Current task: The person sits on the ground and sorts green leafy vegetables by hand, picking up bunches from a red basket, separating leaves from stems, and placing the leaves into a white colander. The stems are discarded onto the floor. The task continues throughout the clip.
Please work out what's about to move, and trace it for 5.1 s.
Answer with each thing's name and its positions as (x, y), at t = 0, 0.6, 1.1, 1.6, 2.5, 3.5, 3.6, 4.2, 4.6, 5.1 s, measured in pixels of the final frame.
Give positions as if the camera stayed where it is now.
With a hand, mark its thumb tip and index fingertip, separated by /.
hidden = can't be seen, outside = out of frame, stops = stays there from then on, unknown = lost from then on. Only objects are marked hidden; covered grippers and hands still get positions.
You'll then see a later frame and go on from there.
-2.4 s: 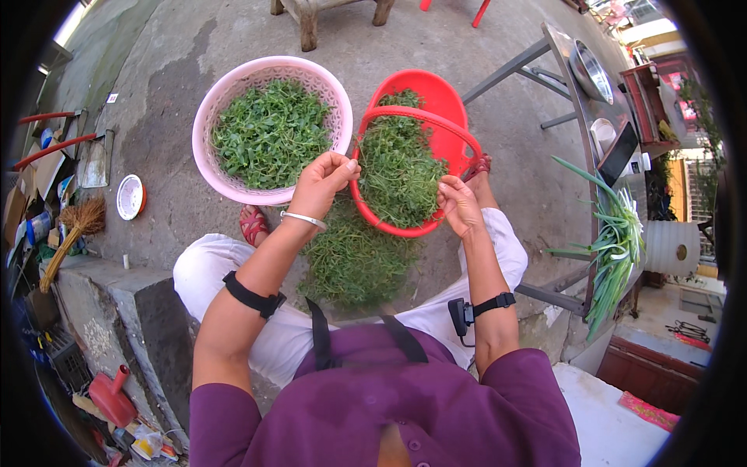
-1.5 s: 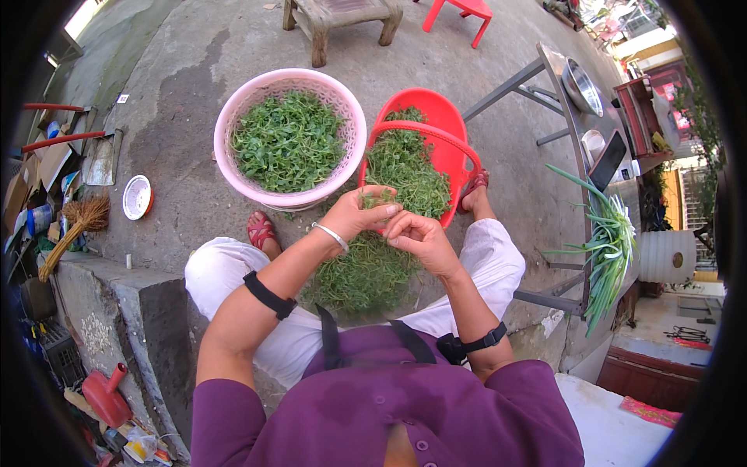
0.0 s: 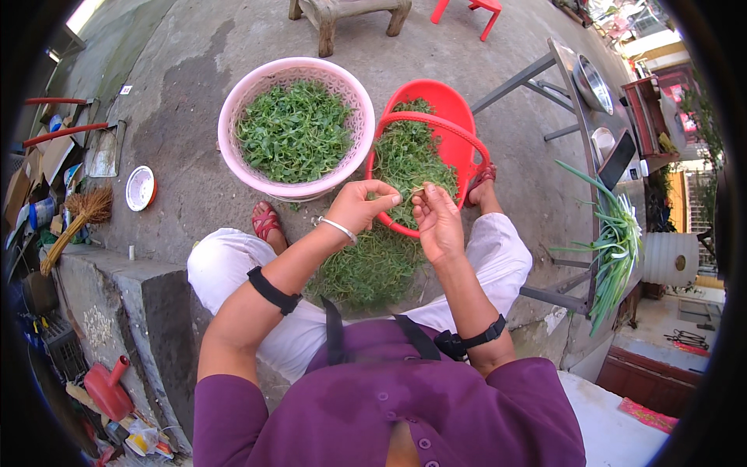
leafy green sprig: (410, 193) (392, 221) hidden hidden hidden hidden hidden hidden hidden hidden
leafy green sprig: hidden hidden hidden (441, 171) (441, 234) (440, 267) (441, 266) (430, 232) (423, 209) (435, 176)
left hand: (397, 199)/(397, 201) (361, 162)/(366, 171) (324, 156)/(319, 127) (329, 147)/(328, 135) (421, 232)/(423, 222) (435, 257)/(437, 256) (437, 259)/(439, 257) (416, 220)/(421, 230) (428, 204)/(432, 211) (380, 171)/(388, 178)
right hand: (432, 188)/(428, 187) (399, 216)/(391, 207) (454, 191)/(452, 183) (440, 170)/(442, 165) (470, 209)/(463, 199) (456, 245)/(453, 248) (454, 245)/(451, 248) (449, 206)/(436, 205) (434, 183)/(420, 185) (454, 173)/(441, 174)

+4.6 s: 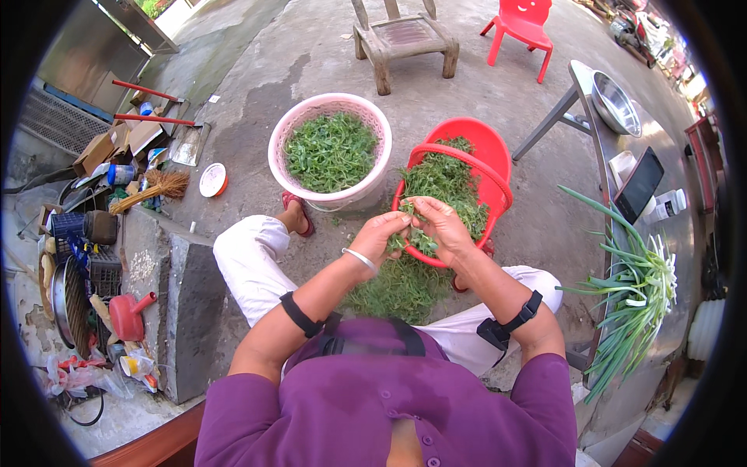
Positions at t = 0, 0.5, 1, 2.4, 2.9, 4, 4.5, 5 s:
leafy green sprig: (407, 222) (420, 193) hidden hidden hidden hidden hidden hidden
leafy green sprig: hidden hidden hidden (426, 196) (427, 206) (423, 203) (422, 214) (427, 210)
left hand: (409, 216)/(414, 224) (384, 188)/(391, 196) (350, 153)/(348, 145) (413, 196)/(415, 195) (418, 201)/(429, 207) (408, 208)/(413, 211) (417, 209)/(429, 211) (418, 210)/(425, 216)
right hand: (420, 200)/(409, 201) (439, 192)/(428, 192) (407, 307)/(394, 295) (432, 228)/(435, 231) (439, 192)/(432, 198) (421, 207)/(422, 207) (434, 194)/(428, 199) (435, 192)/(428, 196)

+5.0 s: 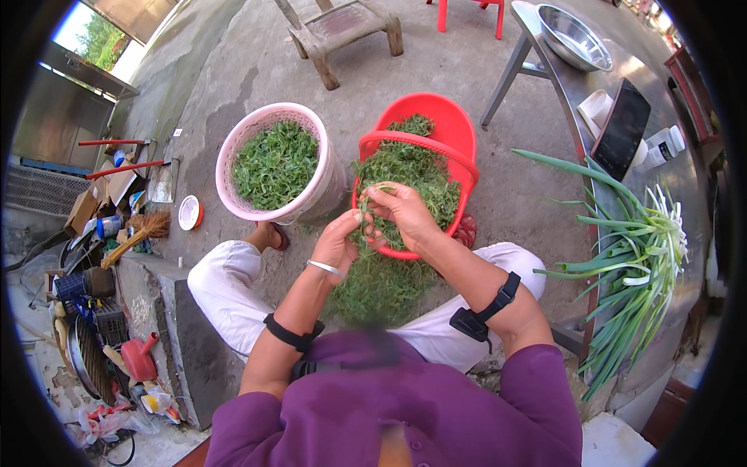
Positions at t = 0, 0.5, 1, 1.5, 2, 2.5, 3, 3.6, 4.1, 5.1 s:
leafy green sprig: hidden hidden (368, 209) (373, 209) (357, 223) (342, 223) hidden hidden hidden hidden
leafy green sprig: hidden hidden hidden hidden hidden hidden hidden (400, 211) (370, 220) (327, 214)
left hand: (357, 212)/(367, 217) (283, 181)/(286, 176) (368, 212)/(370, 202) (369, 199)/(369, 193) (364, 213)/(366, 206) (337, 206)/(345, 210) (343, 191)/(342, 178) (394, 200)/(396, 201) (364, 211)/(366, 207) (326, 201)/(331, 199)
right hand: (371, 188)/(365, 195) (359, 301)/(355, 292) (384, 295)/(384, 290) (385, 292)/(381, 289) (373, 212)/(374, 209) (359, 230)/(356, 221) (382, 295)/(380, 291) (387, 304)/(382, 298) (387, 249)/(387, 245) (369, 261)/(368, 256)

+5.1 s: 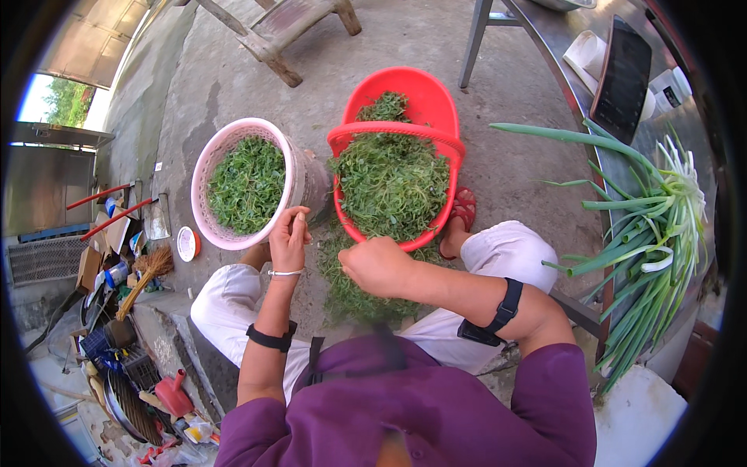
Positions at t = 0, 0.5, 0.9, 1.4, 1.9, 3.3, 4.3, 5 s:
bunch of long leafy green stems: hidden hidden hidden (359, 177) (366, 196) (344, 187) (337, 177) (359, 187)
left hand: (301, 215)/(307, 211) (341, 184)/(336, 161) (368, 171)/(356, 148) (358, 191)/(350, 174) (381, 219)/(377, 197) (336, 196)/(341, 177) (315, 190)/(328, 186) (329, 195)/(347, 195)
right hand: (359, 269)/(356, 264) (378, 293)/(375, 290) (370, 291)/(367, 287) (372, 284)/(372, 281) (372, 284)/(373, 280) (343, 209)/(345, 203) (368, 163)/(364, 174) (360, 164)/(357, 170)

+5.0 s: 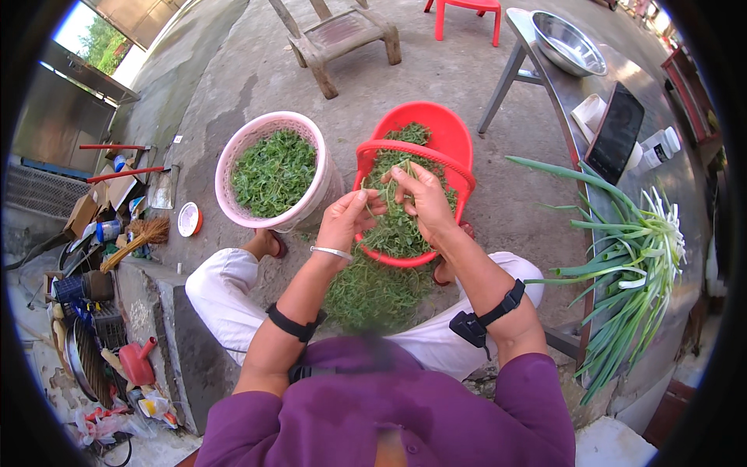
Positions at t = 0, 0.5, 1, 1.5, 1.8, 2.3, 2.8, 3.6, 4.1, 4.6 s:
bunch of long leafy green stems: (389, 190) (375, 222) (375, 211) (354, 218) (342, 236) (353, 237) (350, 232) (356, 233) (357, 232) (359, 238)
left hand: (360, 192)/(374, 196) (362, 203)/(380, 216) (350, 234)/(357, 235) (338, 228)/(343, 231) (315, 229)/(321, 231) (338, 240)/(342, 240) (322, 246)/(324, 246) (316, 216)/(322, 227) (332, 227)/(337, 231) (247, 177)/(242, 177)
right hand: (395, 169)/(391, 175) (377, 188)/(378, 195) (376, 183)/(378, 186) (364, 200)/(371, 204) (345, 236)/(349, 230) (348, 223)/(347, 225) (362, 206)/(355, 202) (357, 210)/(352, 210) (352, 219)/(347, 216) (367, 201)/(353, 211)

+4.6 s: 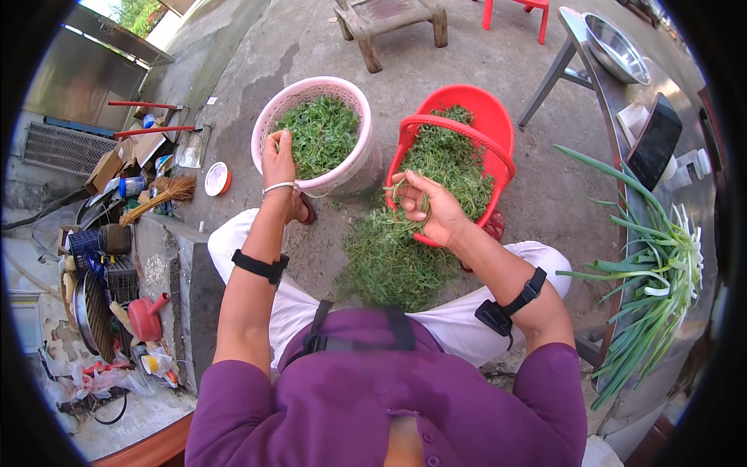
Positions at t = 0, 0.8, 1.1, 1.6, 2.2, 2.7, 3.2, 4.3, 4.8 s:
bunch of long leafy green stems: (399, 208) (354, 199) (376, 207) (384, 202) (389, 205) (397, 204) (390, 207) (393, 214) (411, 225)
left hand: (288, 136)/(282, 136) (353, 203)/(365, 205) (371, 217)/(386, 228) (363, 218)/(369, 224) (355, 209)/(358, 189) (378, 211)/(378, 209) (365, 202)/(370, 204) (344, 194)/(356, 188) (384, 231)/(390, 218)
right hand: (412, 171)/(397, 179) (388, 256)/(378, 235) (398, 186)/(386, 183) (415, 170)/(406, 165) (417, 169)/(413, 164) (411, 174)/(404, 167) (406, 179)/(394, 173) (420, 168)/(437, 204) (421, 170)/(439, 208)

